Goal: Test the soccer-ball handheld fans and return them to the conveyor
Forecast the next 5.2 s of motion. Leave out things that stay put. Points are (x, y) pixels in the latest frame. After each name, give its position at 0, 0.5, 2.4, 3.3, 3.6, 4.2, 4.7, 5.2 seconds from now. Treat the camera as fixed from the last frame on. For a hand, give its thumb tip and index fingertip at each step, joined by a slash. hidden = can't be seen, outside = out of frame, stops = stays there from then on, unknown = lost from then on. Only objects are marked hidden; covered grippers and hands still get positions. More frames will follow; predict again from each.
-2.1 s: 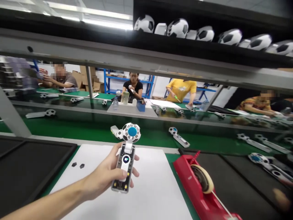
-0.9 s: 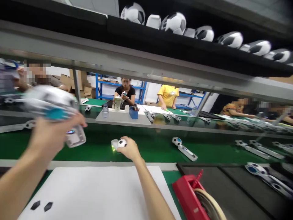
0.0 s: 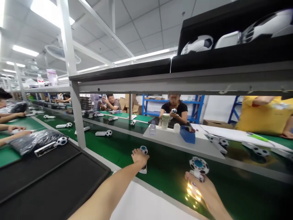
soccer-ball handheld fan: (143, 159) (148, 161) (222, 190) stops
soccer-ball handheld fan with glowing lights: (196, 178) (194, 180) (196, 157) (187, 155) (185, 154) (181, 150) (178, 151) (173, 154)
soccer-ball handheld fan: (104, 133) (104, 133) (128, 140) (150, 146) (148, 138) (140, 134) (130, 133) (127, 134)
left hand: (145, 153)/(140, 151) (150, 156)/(145, 153) (130, 135)/(131, 137) (147, 175)/(144, 138) (149, 170)/(151, 154) (151, 172)/(154, 154) (149, 172)/(153, 154) (150, 175)/(154, 156)
right hand: (187, 170)/(189, 173) (184, 169)/(190, 171) (202, 162)/(200, 155) (185, 169)/(189, 143) (184, 168)/(190, 143) (185, 164)/(189, 143) (181, 166)/(183, 145) (177, 169)/(179, 145)

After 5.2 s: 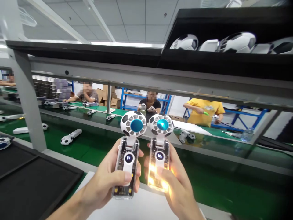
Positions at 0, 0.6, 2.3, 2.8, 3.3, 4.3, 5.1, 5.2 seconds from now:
soccer-ball handheld fan with glowing lights: (160, 153) (160, 153) hidden hidden (162, 163) (153, 167) stops
soccer-ball handheld fan: (129, 154) (131, 157) hidden hidden (99, 154) (113, 180) (113, 174) (114, 174)
left hand: (135, 177)/(138, 153) (136, 189)/(140, 156) unknown

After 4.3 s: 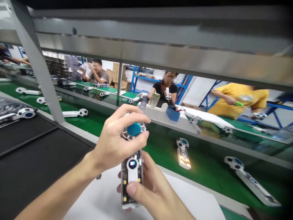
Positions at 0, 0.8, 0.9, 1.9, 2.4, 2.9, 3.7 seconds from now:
soccer-ball handheld fan: (133, 161) (131, 154) (132, 154) (132, 161) (137, 167) (133, 165) (133, 171)
left hand: (144, 129)/(149, 122) (144, 125)/(146, 119) (144, 126)/(147, 119) (146, 127)/(148, 119) (146, 132)/(148, 134) (146, 132)/(149, 130) (147, 134)/(153, 127)
right hand: (129, 180)/(126, 153) (123, 185)/(127, 146) (123, 181)/(129, 144) (127, 173)/(130, 149) (133, 174)/(132, 162) (129, 175)/(131, 153) (127, 188)/(129, 153)

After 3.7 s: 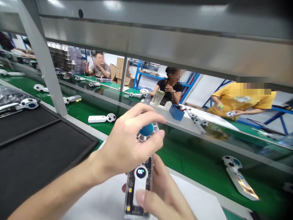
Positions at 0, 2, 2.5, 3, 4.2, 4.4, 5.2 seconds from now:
soccer-ball handheld fan: hidden hidden hidden hidden (181, 134) (171, 137) (189, 135)
soccer-ball handheld fan: (102, 119) (102, 119) (102, 119) (140, 131) hidden hidden hidden

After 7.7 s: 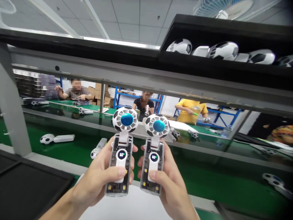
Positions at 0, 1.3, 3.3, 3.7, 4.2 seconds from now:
soccer-ball handheld fan: (154, 155) (153, 151) hidden (131, 187) (120, 181)
soccer-ball handheld fan: (122, 152) (120, 151) (125, 157) (117, 170) (105, 159)
left hand: (128, 169)/(132, 148) (124, 153)/(127, 148) (129, 160)/(130, 156) (132, 179)/(133, 146) (122, 169)/(122, 141)
right hand: (150, 167)/(156, 139) (149, 162)/(147, 141) unknown

